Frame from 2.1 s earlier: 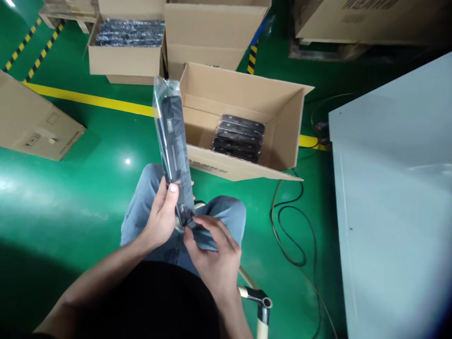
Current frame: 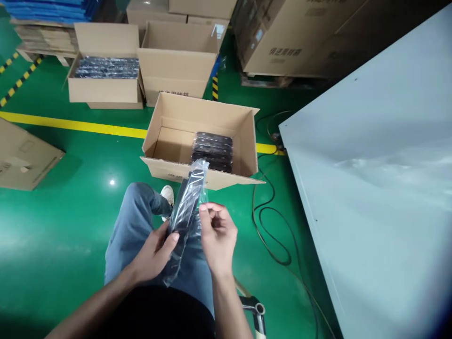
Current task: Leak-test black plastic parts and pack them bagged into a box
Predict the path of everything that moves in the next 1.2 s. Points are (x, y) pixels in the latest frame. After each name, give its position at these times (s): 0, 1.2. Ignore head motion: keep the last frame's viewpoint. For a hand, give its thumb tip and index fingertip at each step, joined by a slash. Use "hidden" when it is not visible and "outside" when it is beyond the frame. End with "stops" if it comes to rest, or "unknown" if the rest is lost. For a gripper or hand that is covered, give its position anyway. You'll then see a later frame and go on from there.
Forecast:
black plastic part in clear bag: (186, 212) (198, 216)
left hand: (179, 230)/(186, 228) (195, 254)/(188, 222)
right hand: (201, 203)/(201, 206) (246, 209)/(233, 216)

